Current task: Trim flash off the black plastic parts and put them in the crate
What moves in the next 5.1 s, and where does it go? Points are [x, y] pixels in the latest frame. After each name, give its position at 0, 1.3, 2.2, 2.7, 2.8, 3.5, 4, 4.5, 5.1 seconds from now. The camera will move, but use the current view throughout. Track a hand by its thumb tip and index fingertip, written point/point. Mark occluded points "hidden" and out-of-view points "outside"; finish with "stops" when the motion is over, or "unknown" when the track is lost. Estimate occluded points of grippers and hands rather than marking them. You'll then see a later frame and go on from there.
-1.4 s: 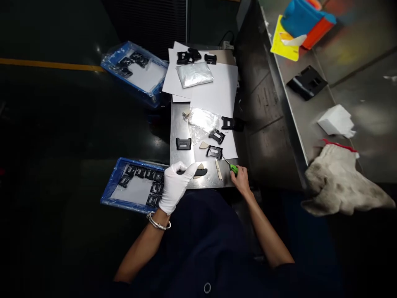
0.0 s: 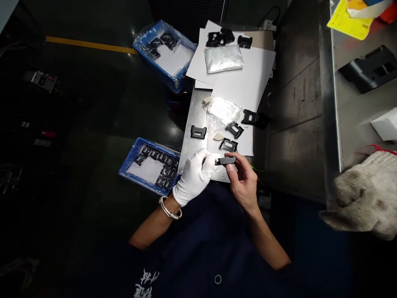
black plastic buckle part: [221, 161] [225, 168] [223, 169] [226, 166] [226, 166] [224, 164] [226, 165] [227, 170] [223, 172]
left hand: [214, 157]/[215, 164] [215, 159]/[216, 169] [227, 164]/[226, 167] [217, 159]/[230, 164] [216, 160]/[229, 163] [225, 162]/[223, 166] [220, 158]/[220, 169] [220, 159]/[223, 169] [234, 178]/[234, 169]
right hand: [229, 165]/[228, 155] [232, 173]/[231, 163] [228, 176]/[228, 166] [233, 170]/[231, 161] [233, 170]/[232, 161] [232, 168]/[231, 160] [232, 169]/[231, 161] [239, 168]/[232, 163] [237, 174]/[232, 164]

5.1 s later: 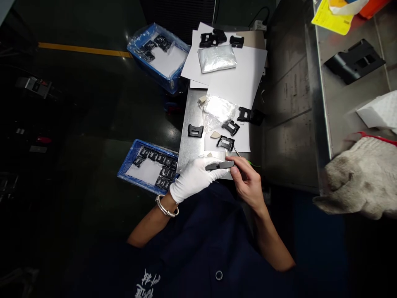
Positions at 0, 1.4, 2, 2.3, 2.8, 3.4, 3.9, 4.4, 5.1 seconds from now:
black plastic buckle part: [220, 166] [192, 166] [190, 171] [191, 170] [212, 161] [221, 162] [206, 172] [211, 175] [215, 173]
green-handled trimming knife: hidden [238, 184] [228, 184] [230, 183] [254, 151] [253, 153] [250, 158] stops
left hand: [230, 170]/[230, 162] [192, 169]/[195, 165] [190, 172]/[190, 172] [195, 171]/[193, 173] [213, 163]/[213, 160] [211, 160]/[215, 171] [221, 175]/[222, 166] [205, 176]/[210, 179] [214, 169]/[213, 173]
right hand: [233, 167]/[228, 158] [237, 188]/[240, 190] [232, 187]/[235, 189] [233, 186]/[236, 187] [249, 156]/[259, 153] [256, 150]/[246, 155] [214, 182]/[205, 177] [298, 161]/[284, 172] [222, 173]/[223, 170]

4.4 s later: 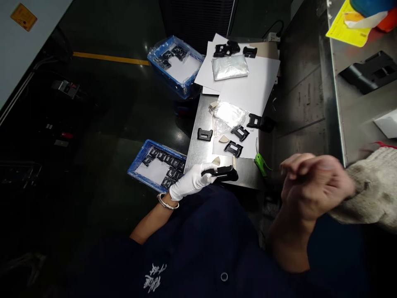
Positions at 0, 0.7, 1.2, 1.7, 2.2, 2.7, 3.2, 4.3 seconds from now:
black plastic buckle part: [220, 174] [225, 173] [225, 169] [225, 167] [222, 169] [220, 167] [204, 161] [201, 156]
left hand: [216, 174]/[219, 179] [224, 169]/[222, 173] [220, 162]/[219, 170] [221, 161]/[221, 162] [219, 160]/[217, 155] [224, 172]/[220, 167] [207, 165]/[201, 164] [204, 158]/[200, 157]
right hand: [309, 164]/[295, 174] [232, 174]/[233, 171] [232, 169]/[233, 167] [233, 167]/[234, 165] [229, 172]/[230, 169] [239, 163]/[236, 157] [210, 166]/[215, 160] [213, 171]/[211, 151]

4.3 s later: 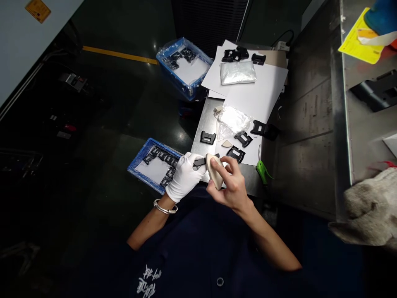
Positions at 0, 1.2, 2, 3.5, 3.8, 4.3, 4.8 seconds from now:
black plastic buckle part: [204, 161] [208, 160] [207, 160] [210, 157] [214, 154] stops
large beige polishing wedge: [214, 171] [217, 164] [235, 157] [212, 163] [214, 167] [228, 161] [219, 164]
left hand: [207, 163]/[203, 161] [210, 162]/[205, 161] [210, 162]/[204, 161] [208, 159]/[204, 162] [211, 159]/[206, 161] stops
right hand: [216, 177]/[216, 157] [223, 169]/[218, 158] [232, 159]/[228, 149] [214, 169]/[211, 159] [215, 170]/[213, 159] [225, 162]/[225, 154] [222, 165]/[221, 156]

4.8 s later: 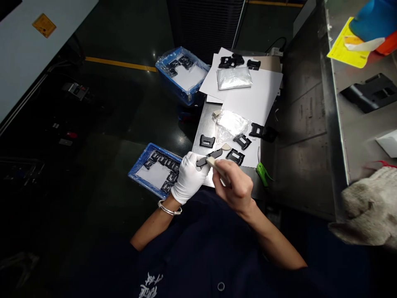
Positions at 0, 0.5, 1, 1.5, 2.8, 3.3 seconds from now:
black plastic buckle part: [209, 157] [210, 157] [210, 161] [209, 161] [217, 161] [211, 162]
large beige polishing wedge: [216, 167] [207, 167] [236, 162] [223, 166] [246, 182] [246, 182]
left hand: [210, 160]/[203, 162] [207, 160]/[203, 161] [212, 164]/[205, 165] [211, 164]/[205, 165] [220, 168]/[213, 167] [215, 165]/[208, 165]
right hand: [220, 168]/[218, 160] [215, 170]/[212, 161] [233, 165]/[235, 154] [221, 175]/[219, 166] [257, 172]/[265, 167] [260, 177]/[267, 173]

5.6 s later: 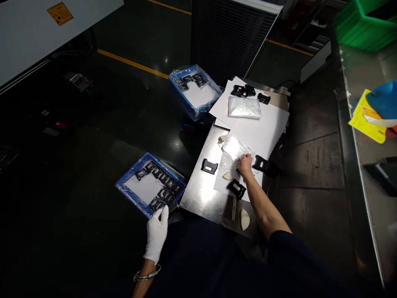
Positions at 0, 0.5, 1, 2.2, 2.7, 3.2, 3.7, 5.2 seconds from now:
black plastic buckle part: [161, 216] [182, 191] [184, 192] [168, 212] [169, 210] [194, 203] [221, 207] [235, 230]
small clear plastic bag: hidden hidden hidden [236, 153] [238, 155] [240, 191] [227, 221] [237, 258]
left hand: [167, 206]/[170, 212] [192, 192]/[180, 194] [195, 194]/[184, 195] [177, 212]/[169, 212] [178, 210]/[172, 210] [195, 207]/[194, 206] [223, 217]/[224, 211] [242, 245]/[237, 239]
right hand: [235, 158]/[239, 155] [240, 160]/[240, 159] [242, 162]/[240, 162] [235, 161]/[236, 159] [241, 160]/[242, 160] [246, 183]/[248, 192] [226, 214]/[233, 227] [238, 254]/[236, 253]

